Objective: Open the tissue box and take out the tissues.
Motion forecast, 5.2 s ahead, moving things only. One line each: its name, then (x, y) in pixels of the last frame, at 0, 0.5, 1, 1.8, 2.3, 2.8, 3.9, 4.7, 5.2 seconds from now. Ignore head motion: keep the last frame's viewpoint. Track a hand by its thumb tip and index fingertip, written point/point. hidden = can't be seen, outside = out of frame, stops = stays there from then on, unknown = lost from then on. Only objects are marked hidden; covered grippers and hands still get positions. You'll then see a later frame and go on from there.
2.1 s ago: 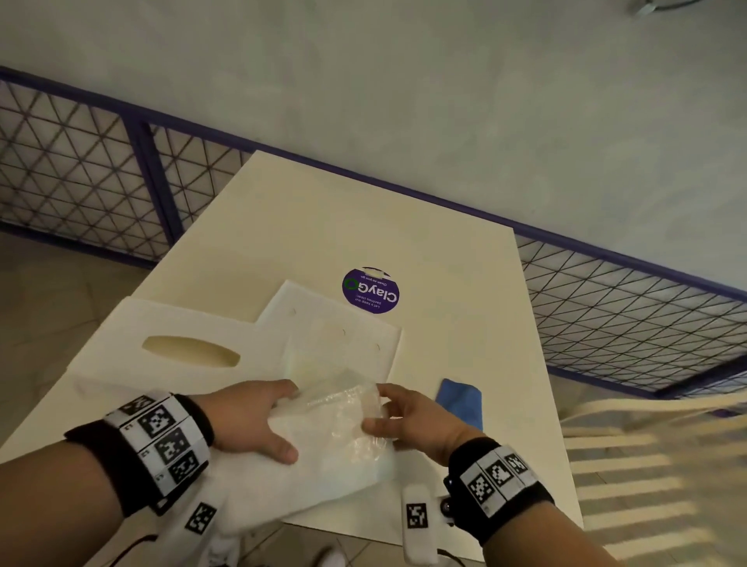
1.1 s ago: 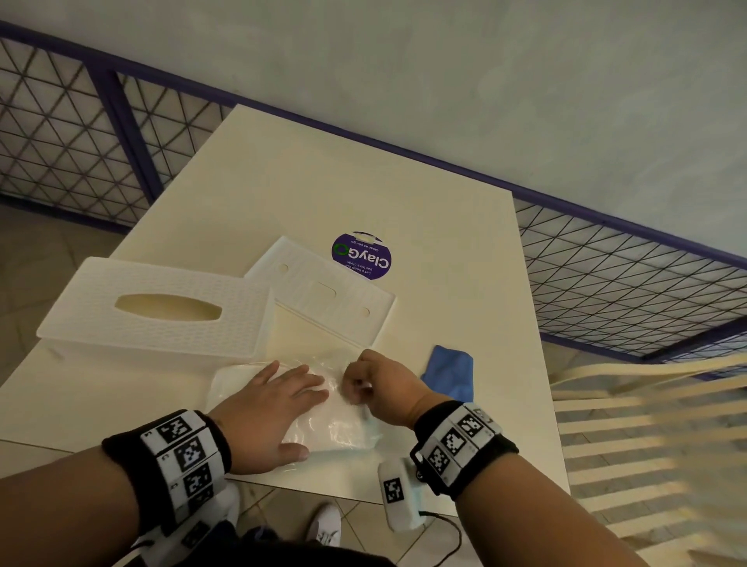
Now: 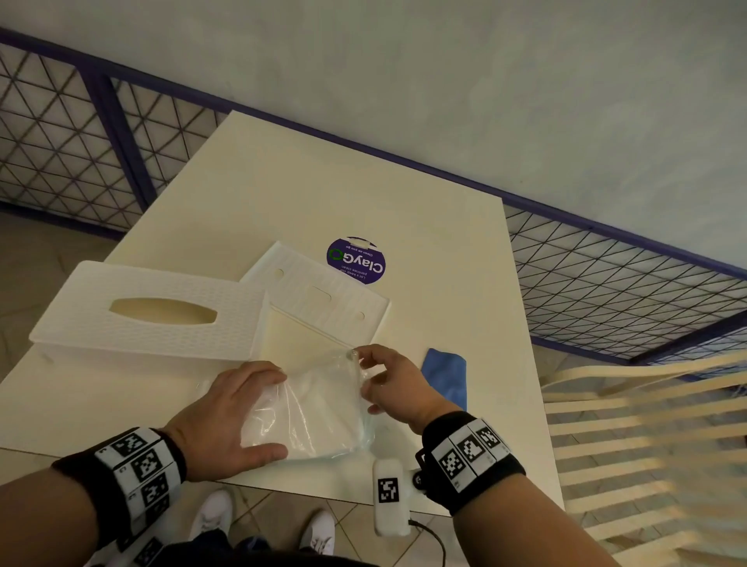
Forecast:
flat white tissue box base: (319, 295) (319, 295) (319, 295) (319, 295) (319, 295) (319, 295) (319, 295) (319, 295) (358, 310)
stack of white tissues: hidden hidden hidden hidden (364, 399) (432, 336) (314, 304) (364, 293) (360, 295)
left hand: (284, 457)/(285, 375) (282, 437)/(288, 388) (283, 435)/(291, 395) (283, 439)/(293, 381) (274, 445)/(281, 374) (322, 317)/(304, 253) (263, 304)/(249, 258) (312, 277)/(326, 255) (320, 295)/(321, 278)
right hand: (368, 390)/(347, 360) (354, 386)/(332, 365) (342, 392)/(345, 376) (352, 402)/(351, 386) (406, 385)/(408, 374) (470, 313)/(468, 306) (367, 319)/(369, 304) (388, 298)/(393, 297) (397, 316)/(416, 292)

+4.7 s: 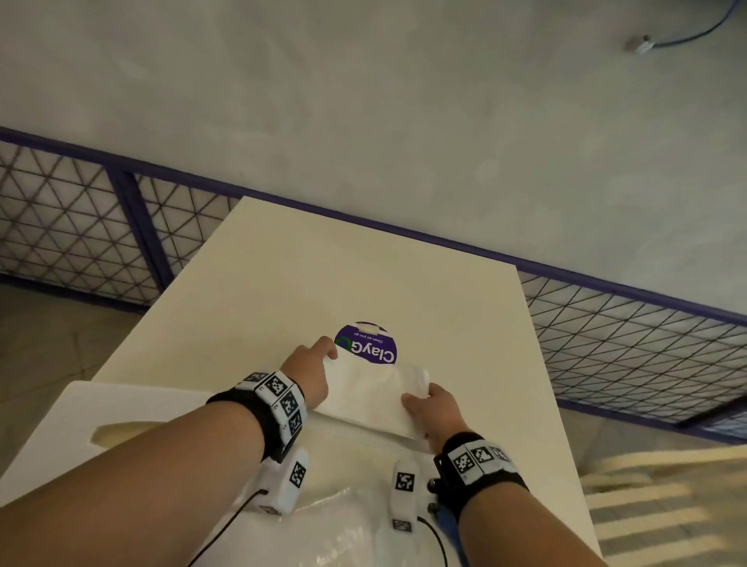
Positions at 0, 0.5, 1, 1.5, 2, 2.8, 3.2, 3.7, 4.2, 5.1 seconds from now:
clear plastic tissue bag: (333, 532) (333, 532) (307, 561) (304, 559) (296, 558) (292, 562) (289, 562) (294, 558) (301, 564) outside
flat white tissue box base: (368, 427) (366, 422) (359, 413) stops
stack of white tissues: (373, 394) (370, 397) (351, 441) stops
stack of white tissues: hidden hidden hidden hidden hidden hidden hidden hidden (327, 557) (385, 562)
left hand: (316, 380)/(332, 354) (325, 400)/(327, 376) outside outside outside/(284, 537) outside/(279, 526) outside/(281, 524) outside/(280, 520) outside/(280, 527) outside/(283, 560)
right hand: (400, 397)/(406, 393) (411, 419)/(431, 387) (398, 529)/(388, 499) (370, 513)/(341, 501) (343, 543)/(337, 527) (336, 529)/(350, 513) (323, 535)/(337, 525) (347, 526)/(358, 523) (379, 534)/(373, 521) (424, 553)/(428, 510)

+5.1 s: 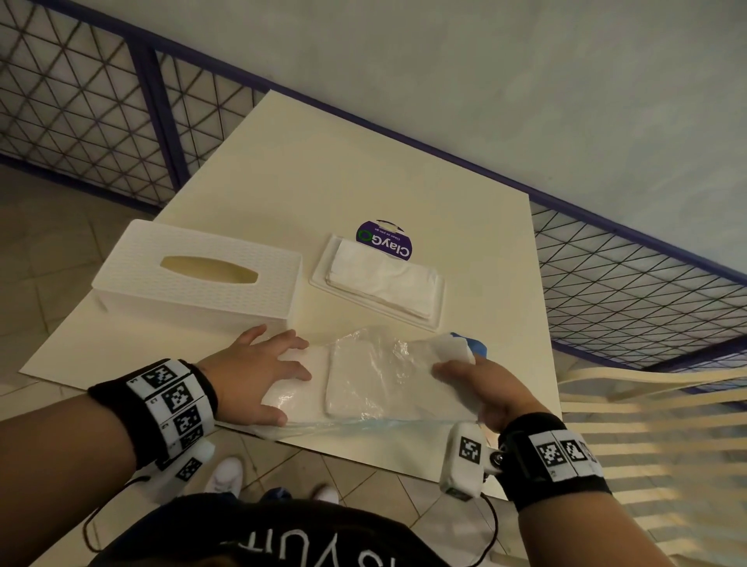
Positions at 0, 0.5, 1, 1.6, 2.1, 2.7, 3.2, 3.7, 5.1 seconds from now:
clear plastic tissue bag: (321, 386) (319, 385) (341, 383) (326, 392) (326, 392) (326, 392) (326, 392) (326, 392) (317, 383)
stack of white tissues: (399, 376) (392, 376) (406, 368) (485, 328) (344, 321) (339, 337) (363, 300) (397, 261) (395, 272)
left hand: (294, 416)/(318, 370) (312, 406)/(325, 377) (340, 403)/(345, 382) (347, 387)/(341, 326) (251, 274)/(289, 281) (279, 359)/(285, 338) (313, 299)/(299, 255) (344, 248)/(357, 246) (292, 418)/(313, 377)
right hand: (432, 368)/(436, 347) (431, 371)/(430, 372) (432, 360)/(440, 346) (533, 316)/(534, 238) (406, 321)/(400, 301) (378, 364)/(383, 345) (401, 322)/(418, 299) (434, 281)/(429, 259) (346, 381)/(365, 347)

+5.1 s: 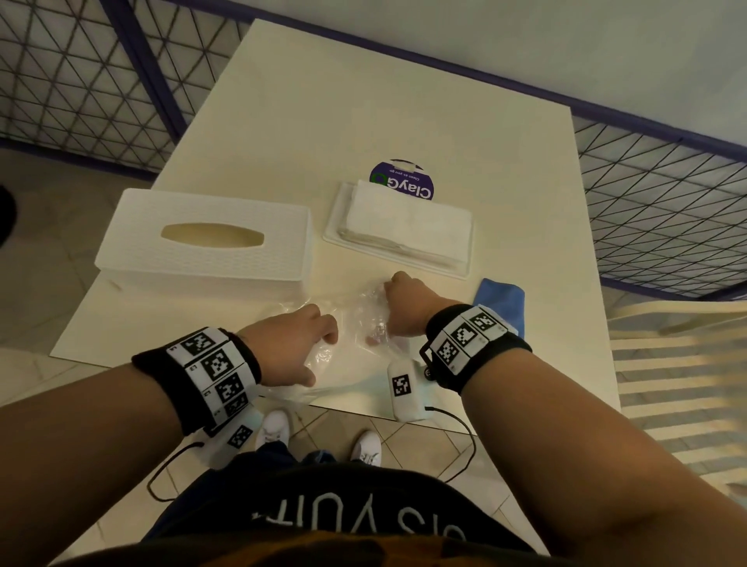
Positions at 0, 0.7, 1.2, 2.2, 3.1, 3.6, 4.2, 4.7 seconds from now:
stack of white tissues: (336, 351) (339, 348) (395, 309) (351, 279) (386, 245) (420, 190) (419, 205) (413, 202)
left hand: (318, 382)/(335, 339) (327, 374)/(335, 322) (330, 371)/(331, 319) (306, 305)/(297, 269) (336, 243)/(312, 194) (375, 183)/(355, 145) (366, 206)/(383, 208) (368, 228)/(382, 211)
right hand: (371, 341)/(389, 303) (388, 321)/(392, 302) (435, 273)/(443, 260) (409, 288)/(419, 266) (432, 272)/(439, 246) (467, 199)/(492, 183) (463, 214)/(455, 201) (447, 239)/(435, 225)

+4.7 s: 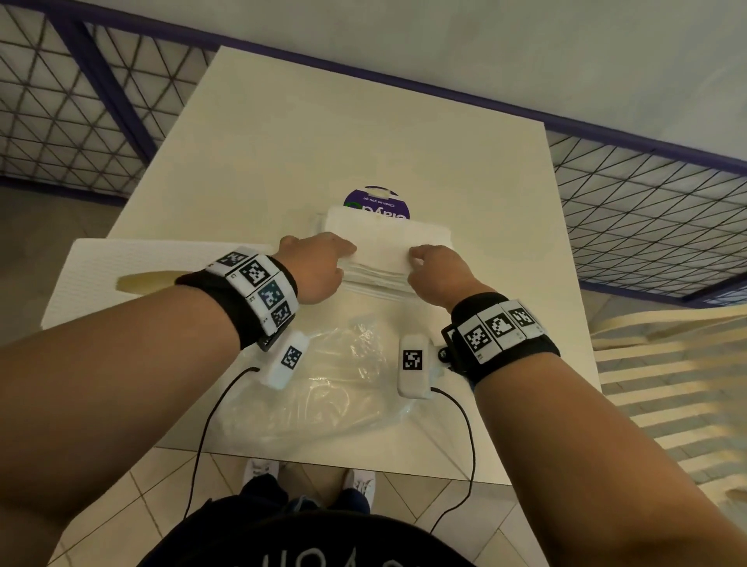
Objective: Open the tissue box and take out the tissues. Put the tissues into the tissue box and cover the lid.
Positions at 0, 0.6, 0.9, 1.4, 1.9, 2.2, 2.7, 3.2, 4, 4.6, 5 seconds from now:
clear plastic tissue bag: (321, 386) (259, 377) (227, 367) (217, 279) (219, 212) (218, 200) stops
white slotted tissue box cover: (146, 278) (135, 297) (104, 264) (354, 191) (376, 236) (368, 241) (379, 244) (358, 256) (371, 255) stops
stack of white tissues: (383, 240) (362, 246) stops
left hand: (339, 267)/(353, 247) (257, 464)/(288, 407) (248, 437)/(271, 386) (214, 321)/(210, 293) (231, 254)/(199, 263) (298, 221)/(296, 200) (316, 239)/(317, 212) (296, 254)/(292, 245) (310, 247)/(308, 232) (305, 260)/(300, 233) (303, 247)/(289, 262)
right hand: (422, 274)/(410, 257) (207, 342)/(191, 295) (194, 297)/(170, 260) (401, 236)/(389, 194) (415, 263)/(396, 230) (404, 278)/(392, 242) (444, 249)/(451, 225) (431, 264)/(440, 231) (447, 263)/(457, 232) (436, 273)/(449, 238) (433, 272)/(445, 241)

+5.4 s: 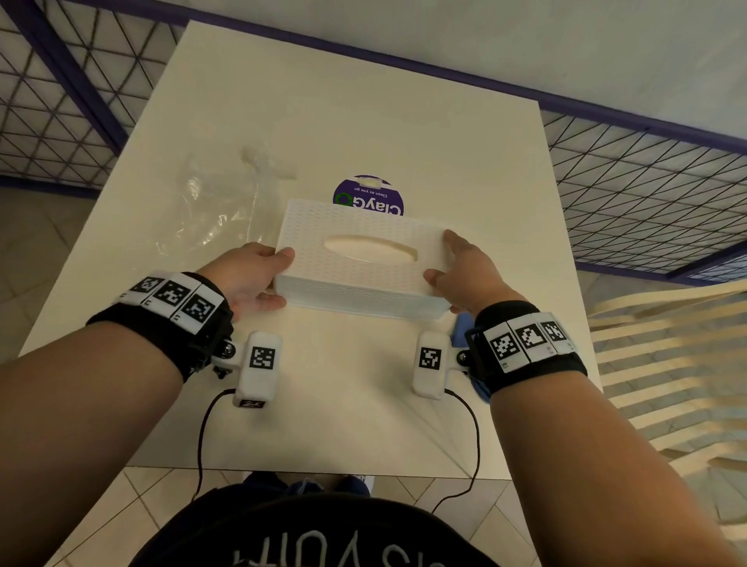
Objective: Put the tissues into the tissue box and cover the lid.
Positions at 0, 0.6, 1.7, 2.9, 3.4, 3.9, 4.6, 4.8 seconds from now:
stack of white tissues: (369, 249) (369, 249) (369, 249) (323, 261) (323, 257) (333, 252) (324, 249) (324, 255)
left hand: (293, 252)/(285, 262) (285, 256)/(292, 218) (286, 269)/(295, 228) (272, 275)/(294, 225) (273, 275)/(295, 226) (272, 273)/(291, 228) (279, 270)/(297, 227) (281, 269)/(293, 227)
right hand: (427, 272)/(446, 233) (428, 272)/(446, 230) (368, 266)/(374, 253) (335, 256)/(340, 263) (350, 257)/(347, 262) (383, 241)/(367, 242) (378, 218)/(362, 219) (379, 223)/(365, 224)

